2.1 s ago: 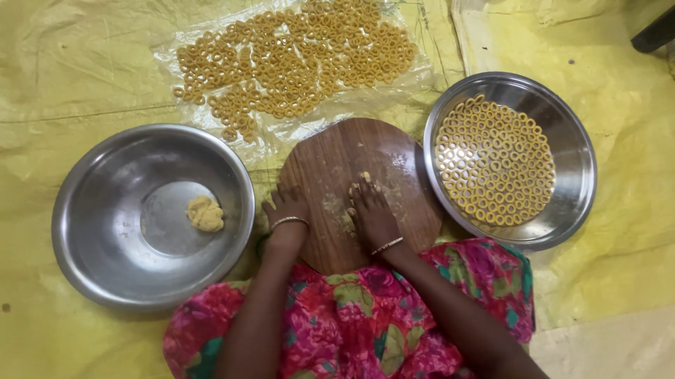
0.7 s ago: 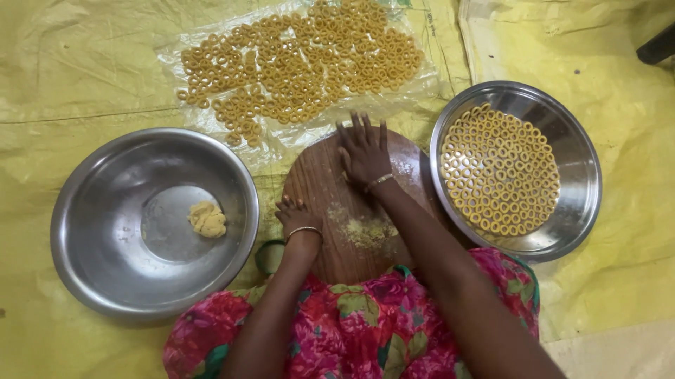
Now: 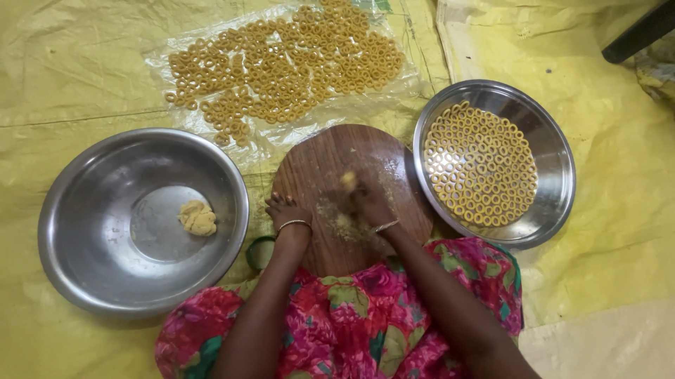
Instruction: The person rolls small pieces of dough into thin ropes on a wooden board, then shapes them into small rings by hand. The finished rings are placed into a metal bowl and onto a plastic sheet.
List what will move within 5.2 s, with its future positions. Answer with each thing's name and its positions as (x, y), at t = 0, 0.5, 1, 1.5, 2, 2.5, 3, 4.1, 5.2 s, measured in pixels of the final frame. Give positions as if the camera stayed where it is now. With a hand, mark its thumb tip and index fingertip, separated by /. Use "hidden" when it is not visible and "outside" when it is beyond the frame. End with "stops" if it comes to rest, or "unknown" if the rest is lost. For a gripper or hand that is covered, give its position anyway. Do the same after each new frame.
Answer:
rolled yellow dough rope: (348, 179) (348, 178) (348, 177) (354, 184) (360, 192) (330, 154) (364, 205) (362, 197) (372, 181)
left hand: (303, 214)/(286, 196) (306, 220)/(290, 198) (299, 222)/(287, 198) (305, 230)/(290, 203) (303, 212)/(286, 196) (303, 219)/(289, 200) (310, 235)/(290, 199) (300, 214)/(290, 195) (298, 216)/(290, 198)
right hand: (348, 188)/(348, 178) (347, 186)/(347, 158) (342, 180)/(349, 151) (334, 151)/(334, 123) (342, 219)/(336, 192) (317, 130)/(318, 102) (368, 238)/(370, 205) (357, 225)/(352, 195) (390, 174)/(386, 161)

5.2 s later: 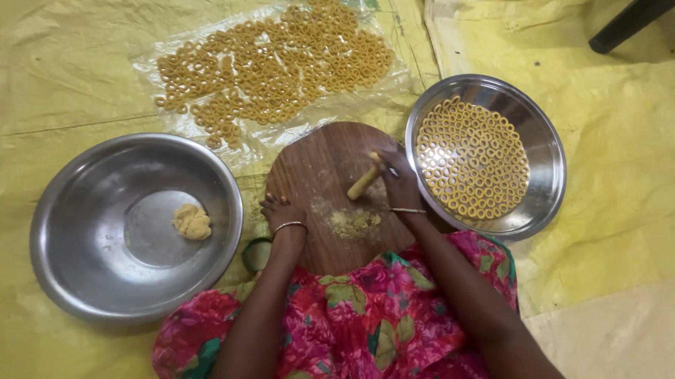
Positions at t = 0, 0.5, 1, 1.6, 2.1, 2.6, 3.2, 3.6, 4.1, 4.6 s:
rolled yellow dough rope: (365, 181) (343, 172) (377, 209) (351, 181) (339, 185) (340, 177) (353, 191) (355, 189) (358, 187) (340, 175)
right hand: (382, 174)/(378, 161) (328, 146)/(326, 118) (376, 240)/(364, 213) (324, 177)/(324, 148) (353, 197)/(338, 180) (337, 181)/(341, 153) (337, 212)/(340, 181) (320, 186)/(316, 157) (322, 210)/(319, 181) (316, 188)/(311, 158)

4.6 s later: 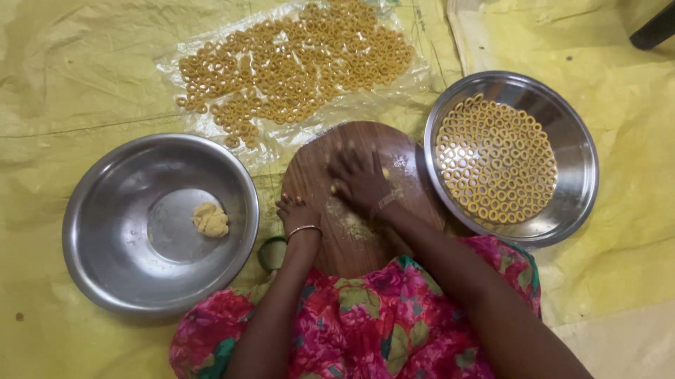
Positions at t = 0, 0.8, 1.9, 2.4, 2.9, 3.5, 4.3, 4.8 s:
rolled yellow dough rope: (360, 180) (385, 205) (397, 198) (383, 199) (374, 198) (347, 184) (369, 210) (365, 207)
left hand: (304, 216)/(296, 198) (305, 222)/(299, 200) (461, 194)/(456, 195) (454, 194)/(462, 189) (300, 229)/(301, 203) (311, 234)/(298, 206) (373, 214)/(365, 198) (364, 209)/(356, 205)
right hand: (334, 193)/(330, 162) (382, 226)/(376, 198) (405, 194)/(405, 171) (398, 193)/(395, 174) (368, 225)/(377, 189) (340, 177)/(343, 147) (382, 219)/(375, 199) (367, 218)/(367, 205)

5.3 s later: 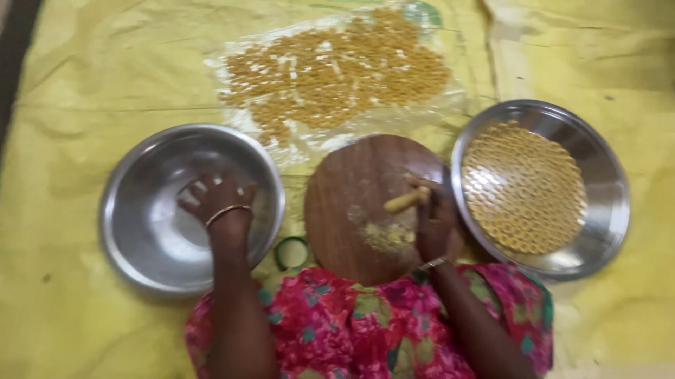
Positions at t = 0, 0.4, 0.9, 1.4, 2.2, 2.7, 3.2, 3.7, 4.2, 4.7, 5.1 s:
rolled yellow dough rope: (406, 200) (385, 215) (389, 217) (393, 219) (388, 213) (369, 174) (390, 216) (373, 183) (389, 206) (375, 189) (384, 203)
left hand: (254, 186)/(225, 170) (316, 196)/(312, 196) (341, 236)/(332, 220) (346, 235)/(333, 212) (344, 231)/(331, 210) (344, 233)/(329, 211) (344, 233)/(331, 213) (344, 237)/(333, 213) (344, 236)/(333, 212) (340, 238)/(325, 219) (367, 233)/(340, 197)
right hand: (422, 199)/(420, 190) (389, 230)/(390, 205) (346, 157)/(351, 128) (382, 254)/(376, 226) (382, 237)/(381, 209) (364, 152)/(371, 126) (398, 243)/(406, 208) (377, 168)/(389, 143) (372, 236)/(378, 204) (349, 195)/(360, 165) (443, 194)/(433, 180)

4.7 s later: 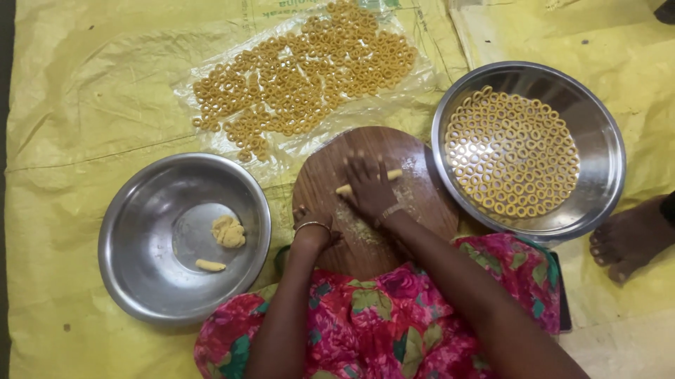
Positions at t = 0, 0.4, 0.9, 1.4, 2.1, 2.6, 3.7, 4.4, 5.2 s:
rolled yellow dough rope: (369, 182) (380, 195) (385, 179) (378, 195) (379, 190) (365, 172) (372, 178) stops
left hand: (342, 238)/(326, 222) (368, 227)/(334, 197) (396, 193)/(354, 158) (397, 236)/(360, 197) (396, 226)/(361, 184) (397, 183)/(362, 152) (400, 189)/(391, 156) (406, 176)/(393, 152) (414, 181)/(406, 156)
right hand: (342, 194)/(348, 162) (432, 176)/(422, 162) (421, 176)/(419, 160) (422, 171)/(419, 157) (425, 169)/(422, 158) (427, 167)/(423, 158) (436, 164)/(428, 156) (452, 160)/(448, 148) (456, 162)/(445, 151)

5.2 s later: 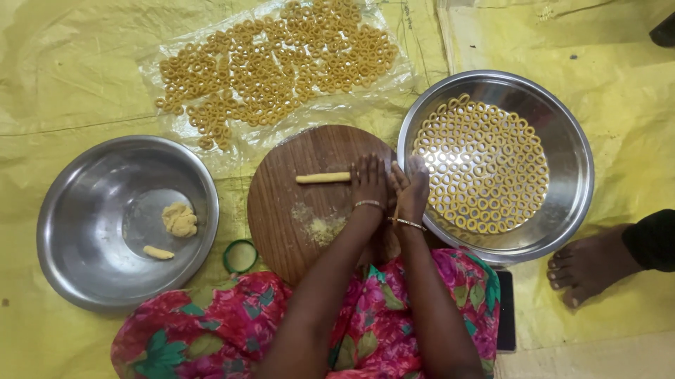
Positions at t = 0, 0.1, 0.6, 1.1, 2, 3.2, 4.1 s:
rolled yellow dough rope: (339, 177) (340, 172) (343, 190) (345, 178) (337, 197) (332, 191) (339, 182)
left hand: (387, 183)/(381, 157) (390, 178)/(384, 151) (379, 228)/(358, 184) (380, 201)/(361, 161) (331, 209)/(330, 189) (319, 192)/(314, 189) (243, 194)/(232, 183)
right hand: (424, 170)/(417, 157) (425, 170)/(419, 158) (424, 170)/(415, 160) (418, 170)/(413, 157) (340, 206)/(343, 191) (341, 194)/(345, 184) (360, 178)/(356, 169)

